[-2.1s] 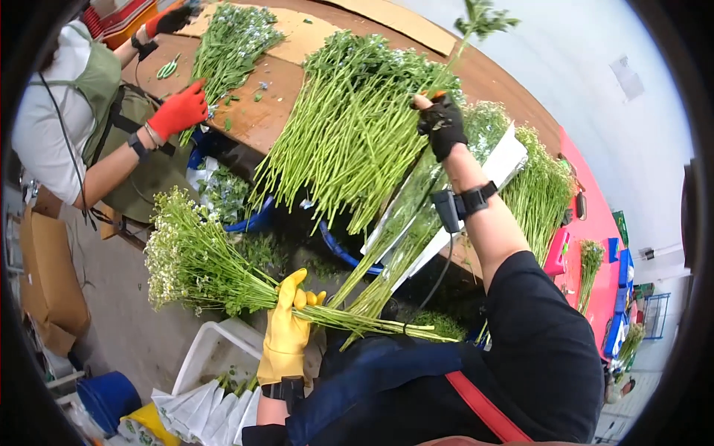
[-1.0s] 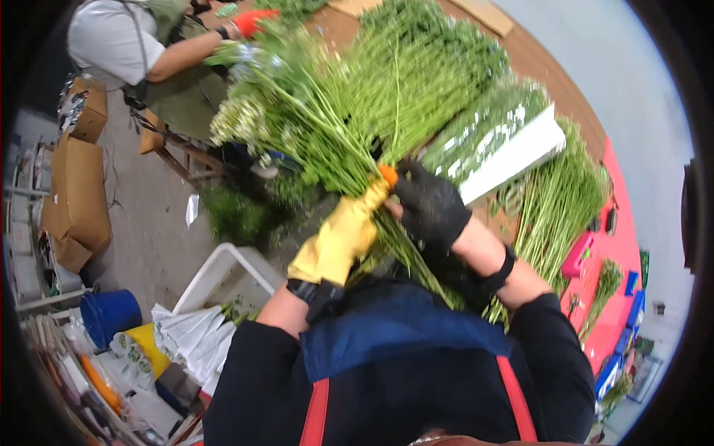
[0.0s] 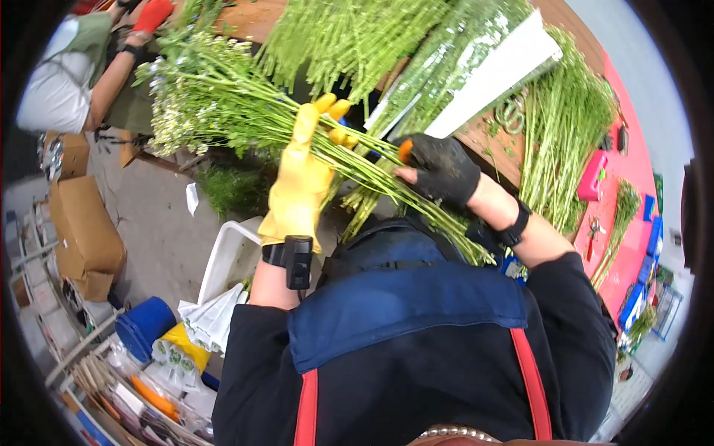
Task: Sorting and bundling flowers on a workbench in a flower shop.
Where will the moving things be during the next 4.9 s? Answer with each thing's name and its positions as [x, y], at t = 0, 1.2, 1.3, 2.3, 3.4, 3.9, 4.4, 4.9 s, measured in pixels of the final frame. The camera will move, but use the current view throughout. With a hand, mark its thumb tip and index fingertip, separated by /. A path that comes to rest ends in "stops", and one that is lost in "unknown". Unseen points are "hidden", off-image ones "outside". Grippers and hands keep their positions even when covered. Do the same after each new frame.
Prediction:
bouquet of white daisies and blue flowers: [268, 120] [266, 125] [267, 123] [265, 129] [296, 107] [335, 109] [350, 113] [345, 117]
blue flower stem: hidden hidden hidden [390, 28] [456, 60] [484, 108] [539, 63] [503, 2]
left hand: [304, 111]/[329, 102] [297, 110]/[315, 97] [298, 111]/[314, 99] [312, 126]/[337, 119] [361, 125]/[388, 118] [394, 130]/[417, 126] [404, 123]/[416, 114] [404, 138]/[413, 122]
right hand: [402, 177]/[406, 157] [399, 166]/[405, 163] [398, 167]/[402, 164] [369, 55]/[377, 56] [495, 125]/[496, 130] [541, 200]/[542, 197] [639, 119]/[637, 100] [608, 36]/[604, 29]

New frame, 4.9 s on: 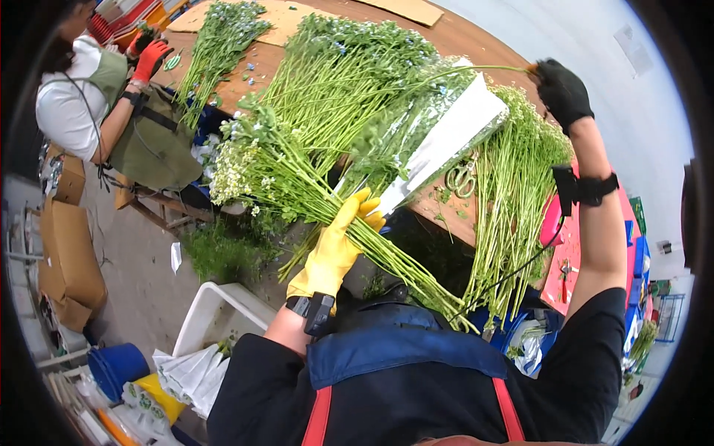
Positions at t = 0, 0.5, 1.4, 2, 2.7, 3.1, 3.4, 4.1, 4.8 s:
bouquet of white daisies and blue flowers: [307, 190] [301, 188] [289, 175] [319, 159] [417, 166] [451, 181] [465, 190] [539, 226] [547, 245]
blue flower stem: [441, 76] [344, 158] hidden hidden hidden hidden hidden hidden hidden
left hand: [354, 206]/[363, 192] [352, 201]/[372, 190] [344, 199]/[361, 195] [384, 206]/[403, 206] [450, 247]/[464, 247] [474, 239]/[484, 239] [490, 226]/[499, 227] [536, 276]/[561, 271] [540, 247]/[536, 239]
right hand: [537, 79]/[533, 73] [436, 238]/[436, 232] [390, 123]/[392, 118] [337, 107]/[348, 88] [456, 155]/[468, 116] [503, 185]/[514, 164] [464, 268]/[495, 244] [532, 289]/[544, 270] [554, 224]/[553, 224]

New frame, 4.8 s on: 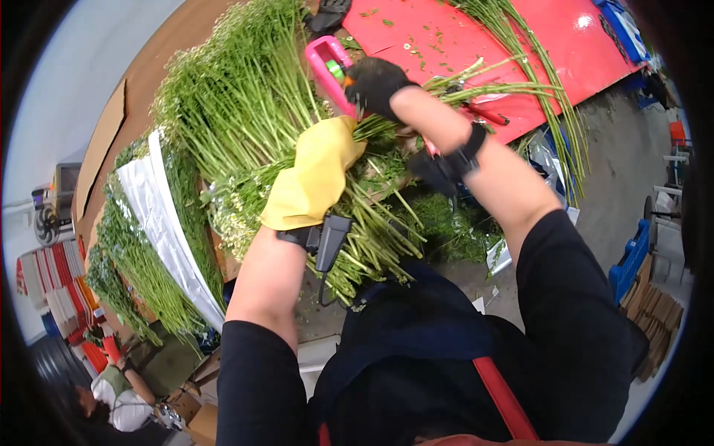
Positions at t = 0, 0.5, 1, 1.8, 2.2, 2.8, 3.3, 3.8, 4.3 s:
bouquet of white daisies and blue flowers: [363, 134] [368, 140] [360, 130] [366, 174] [368, 188] [380, 190] [405, 89] [490, 24] [490, 24]
left hand: [362, 144]/[350, 138] [400, 152]/[376, 165] [367, 140]/[357, 131] [399, 210]/[376, 232] [397, 234]/[376, 242] [384, 217]/[356, 205] [470, 159]/[484, 63] [338, 253]/[323, 230] [281, 291]/[265, 276]
right hand: [343, 95]/[353, 88] [387, 125]/[374, 109] [375, 132]/[370, 115] [410, 194]/[405, 168] [390, 215]/[378, 196] [439, 226]/[448, 189] [512, 171]/[526, 153] [446, 121]/[445, 117] [311, 171]/[325, 155]

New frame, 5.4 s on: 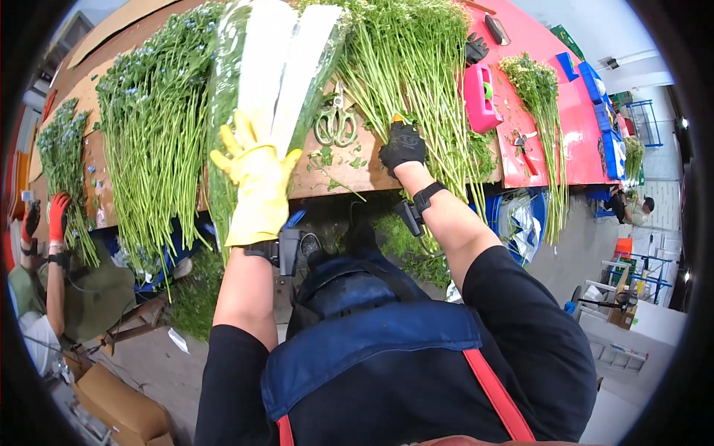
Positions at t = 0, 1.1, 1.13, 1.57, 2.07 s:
bunch of white daisies: [393, 95] [492, 38] [495, 33] [547, 22] [414, 81]
flowers in white and clear plastic sleeve: [268, 100] [279, 77] [284, 71] [241, 81] [248, 83]
left hand: [291, 154]/[257, 110] [293, 135]/[266, 94] [307, 136]/[287, 94] [274, 125]/[267, 85] [281, 131]/[274, 85]
right hand: [384, 148]/[399, 125] [544, 127]/[548, 104] [545, 118]/[548, 92] [596, 110]/[596, 88] [470, 156]/[473, 142]

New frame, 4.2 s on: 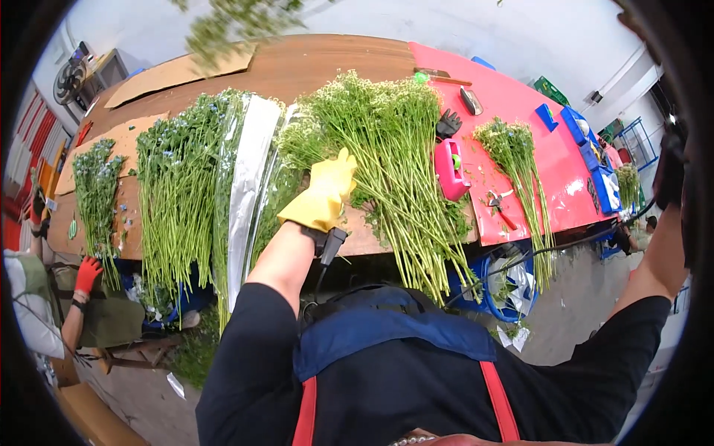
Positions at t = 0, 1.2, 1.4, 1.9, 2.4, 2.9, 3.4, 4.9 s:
bunch of white daisies: [257, 17] [315, 186] [316, 179] [328, 156] [303, 185] [270, 214] [267, 217] [269, 198]
left hand: [351, 185]/[352, 159] [314, 219]/[324, 209] [329, 225]/[336, 208] [341, 228]/[349, 216] [328, 249]/[334, 217] [294, 220]/[312, 214] [289, 213]/[306, 207] [286, 198]/[302, 188]
right hand: [597, 49]/[595, 39] [365, 249]/[363, 243] [374, 249]/[371, 245] [390, 257]/[390, 247] [363, 271]/[365, 267] [392, 231]/[399, 222] [440, 218]/[442, 214] [360, 277]/[378, 279]

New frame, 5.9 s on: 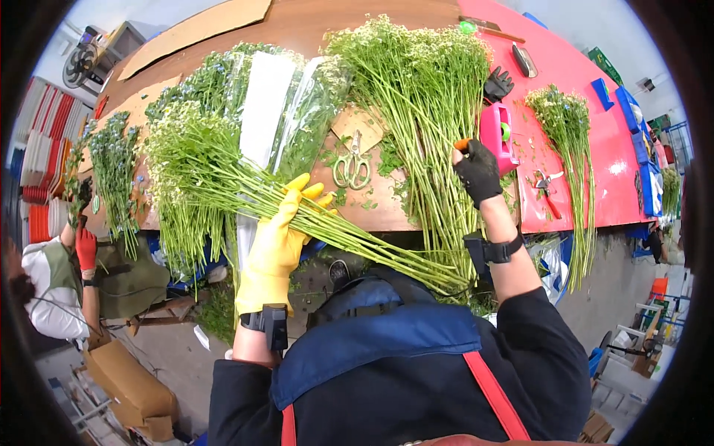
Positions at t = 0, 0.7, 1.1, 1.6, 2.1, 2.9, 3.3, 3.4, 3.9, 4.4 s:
bunch of white daisies: [257, 192] [264, 207] [259, 203] [250, 209] [250, 199] [282, 178] [286, 182] [289, 182] [266, 184] [270, 180]
white daisy stem: [413, 106] [443, 81] [443, 69] [444, 76] hidden hidden hidden hidden hidden hidden
a few white daisy stems: hidden hidden hidden hidden [408, 109] [415, 55] outside hidden [300, 120] [313, 141]
left hand: [292, 194]/[305, 178] [288, 201]/[301, 186] [278, 198]/[296, 182] [259, 200]/[272, 182] [277, 192]/[287, 178] [335, 193]/[356, 176] [333, 196]/[357, 181] [333, 197]/[357, 181] [314, 210]/[341, 185] [314, 219]/[318, 187]
right hand: [452, 150]/[456, 146] [504, 135]/[503, 128] [495, 112]/[501, 106] [491, 108]/[491, 105] [428, 161]/[431, 156] [528, 188]/[528, 183] unknown

